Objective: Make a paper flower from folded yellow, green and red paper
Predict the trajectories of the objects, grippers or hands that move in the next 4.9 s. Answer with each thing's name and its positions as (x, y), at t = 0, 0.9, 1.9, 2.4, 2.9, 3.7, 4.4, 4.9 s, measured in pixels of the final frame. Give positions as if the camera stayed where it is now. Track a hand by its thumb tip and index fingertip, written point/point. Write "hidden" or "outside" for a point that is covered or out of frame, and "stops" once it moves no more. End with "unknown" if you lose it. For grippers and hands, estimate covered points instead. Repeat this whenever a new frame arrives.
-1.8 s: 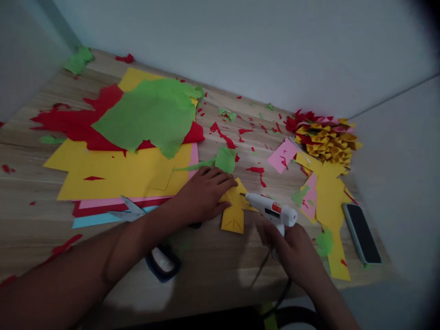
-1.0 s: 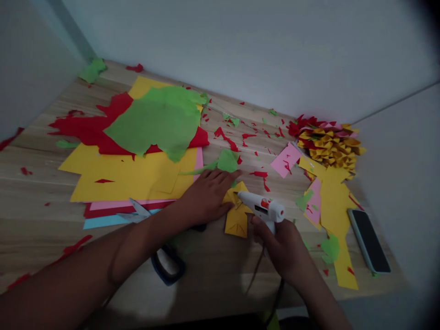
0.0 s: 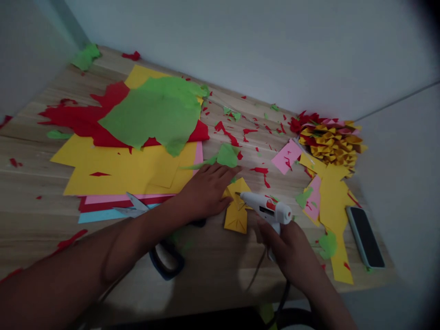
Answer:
white hot glue gun: (269, 208) (291, 209) hidden outside outside (56, 157) stops
small green paper leaf: (228, 156) (228, 156) (228, 156) (225, 162) (255, 167) (242, 178) (246, 179) (256, 173)
left hand: (230, 198)/(241, 170) (232, 195)/(241, 170) outside outside unknown
right hand: (258, 216)/(252, 220) (278, 215)/(274, 233) (181, 178)/(183, 160) (236, 153)/(236, 150) (268, 158)/(275, 152) (248, 180)/(248, 161) (250, 182)/(251, 162) (260, 173)/(262, 158)

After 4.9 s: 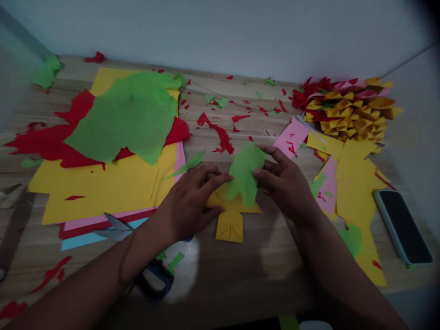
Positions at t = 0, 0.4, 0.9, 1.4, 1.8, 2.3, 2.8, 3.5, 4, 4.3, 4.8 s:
white hot glue gun: (3, 196) (3, 196) (3, 196) (3, 196) (3, 196) (3, 196) outside outside (282, 258) (318, 230) (288, 217)
small green paper leaf: (245, 172) (234, 183) (234, 181) (233, 183) (234, 177) (232, 197) (232, 197) (232, 197) (232, 197) (232, 197) (226, 180)
left hand: (223, 206)/(230, 180) (220, 207)/(226, 196) (222, 208)/(226, 201) (221, 208)/(225, 203) (222, 210)/(231, 198) (163, 224)/(166, 219) outside outside (131, 328)/(125, 321) (236, 216)/(244, 198) (237, 206)/(230, 197)
right hand: (249, 172)/(252, 151) (241, 184)/(239, 159) (241, 182)/(240, 158) (246, 179)/(247, 154) (237, 216)/(232, 197) (280, 231)/(277, 232) (203, 255)/(217, 218) (104, 303)/(108, 271) outside/(253, 298) (327, 261)/(299, 249) (279, 233)/(276, 242)

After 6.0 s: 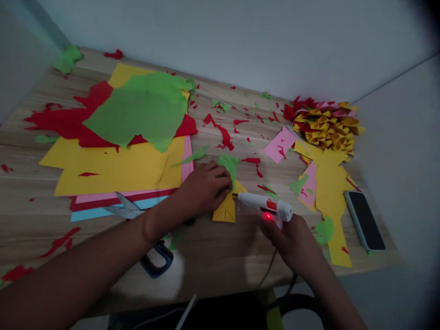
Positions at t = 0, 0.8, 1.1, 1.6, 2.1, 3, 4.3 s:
white hot glue gun: (267, 205) (270, 204) (296, 201) (295, 201) (265, 213) (247, 200) (255, 204)
small green paper leaf: (228, 168) (228, 169) (229, 169) (236, 175) (231, 172) (230, 171) (228, 173)
left hand: (228, 190)/(229, 189) (229, 189)/(229, 190) (229, 192)/(232, 192) (232, 185)/(232, 182) (221, 189)/(223, 188) (219, 185)/(222, 187) (212, 182)/(224, 184)
right hand: (259, 214)/(259, 223) (262, 214)/(260, 221) (286, 203)/(280, 218) (284, 203)/(275, 213) (253, 222)/(252, 226) (238, 209)/(243, 214) (246, 211)/(249, 222)

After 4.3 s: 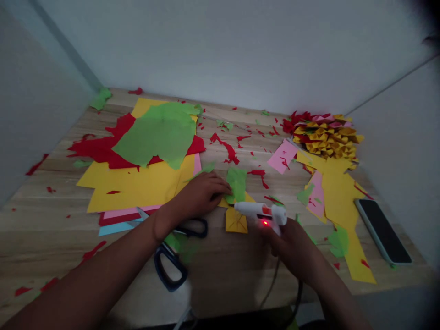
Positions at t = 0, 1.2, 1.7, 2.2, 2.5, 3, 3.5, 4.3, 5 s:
white hot glue gun: (263, 213) outside outside (10, 221) stops
dark-handled scissors: (157, 233) (157, 233) (156, 233) (204, 223) (289, 193) (280, 195) (270, 180) (280, 185) (272, 186)
folded yellow paper piece: (236, 212) (238, 213) (238, 213) (238, 213) (238, 213) (236, 212) (239, 220) (234, 227) (229, 224)
small green paper leaf: (236, 184) (234, 188) (234, 188) (234, 188) (234, 188) (238, 187) (248, 198) stops
left hand: (221, 194)/(233, 195) outside (18, 234)/(24, 241) (15, 178)/(22, 179) (194, 170)/(191, 160) (234, 190)/(230, 184) (241, 201)/(234, 193) (227, 202)/(228, 196) (233, 203)/(237, 172)
right hand: (256, 220)/(259, 231) outside (163, 266)/(167, 240) (206, 257)/(205, 208) (282, 211)/(282, 183) (272, 201)/(276, 189) (261, 185)/(268, 173) (266, 190)/(276, 178) (261, 192)/(272, 178)

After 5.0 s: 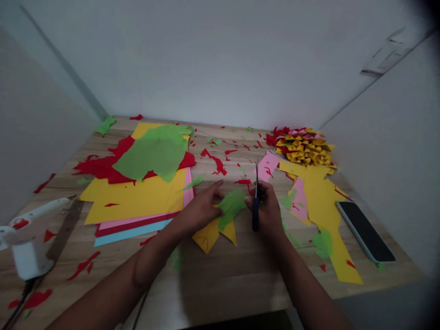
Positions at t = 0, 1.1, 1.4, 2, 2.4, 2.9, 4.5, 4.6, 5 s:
dark-handled scissors: (256, 194) (226, 202) (227, 196) (231, 199) (251, 211) (254, 230) (254, 273) (253, 273) (249, 274)
folded yellow paper piece: (214, 229) (202, 203) (202, 202) (203, 207) (192, 222) (183, 233) (155, 275) (152, 282) (147, 287)
small green paper leaf: (231, 207) (203, 177) (202, 176) (206, 180) (206, 192) (203, 205) (188, 255) (188, 257) (184, 265)
left hand: (221, 212)/(224, 183) (207, 183)/(207, 180) (205, 181)/(205, 179) (207, 185)/(208, 184) (204, 198)/(201, 201) (199, 208)/(188, 214) (184, 252)/(168, 254) (183, 255)/(167, 256) (179, 258)/(161, 252)
right hand: (245, 199)/(254, 186) (212, 205)/(215, 193) (216, 201)/(221, 191) (216, 205)/(220, 193) (239, 222)/(237, 205) (240, 244)/(238, 222) (254, 304)/(246, 277) unknown

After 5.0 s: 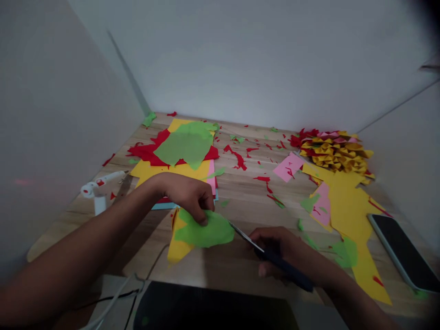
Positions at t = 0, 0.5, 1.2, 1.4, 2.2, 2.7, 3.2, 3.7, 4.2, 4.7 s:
dark-handled scissors: (261, 251) (258, 249) (255, 240) (258, 240) (283, 186) (273, 186) (275, 180) (177, 221) (169, 221) (167, 220)
folded yellow paper piece: (179, 238) (179, 239) (181, 232) (178, 230) (238, 213) stops
small green paper leaf: (207, 230) (208, 232) (210, 222) (208, 221) (238, 195) stops
large green paper sheet: (186, 145) (186, 145) (186, 145) (186, 145) (186, 145) (186, 142) (188, 144) (177, 167) (167, 182) (159, 179)
left hand: (204, 224)/(191, 215) (206, 227)/(193, 212) (211, 217)/(196, 210) (208, 217)/(194, 209) (230, 189)/(230, 171) (185, 165)/(180, 149) (169, 160)/(176, 154) (157, 199)/(171, 191) (145, 220)/(153, 233) (147, 197)/(150, 205)
right hand: (253, 276)/(254, 257) (252, 276)/(251, 256) (247, 263)/(244, 243) (252, 263)/(249, 243) (279, 195)/(284, 183) (274, 194)/(282, 182) (265, 187)/(276, 176) (171, 230)/(173, 235) (158, 223)/(168, 231) (149, 232)/(164, 229)

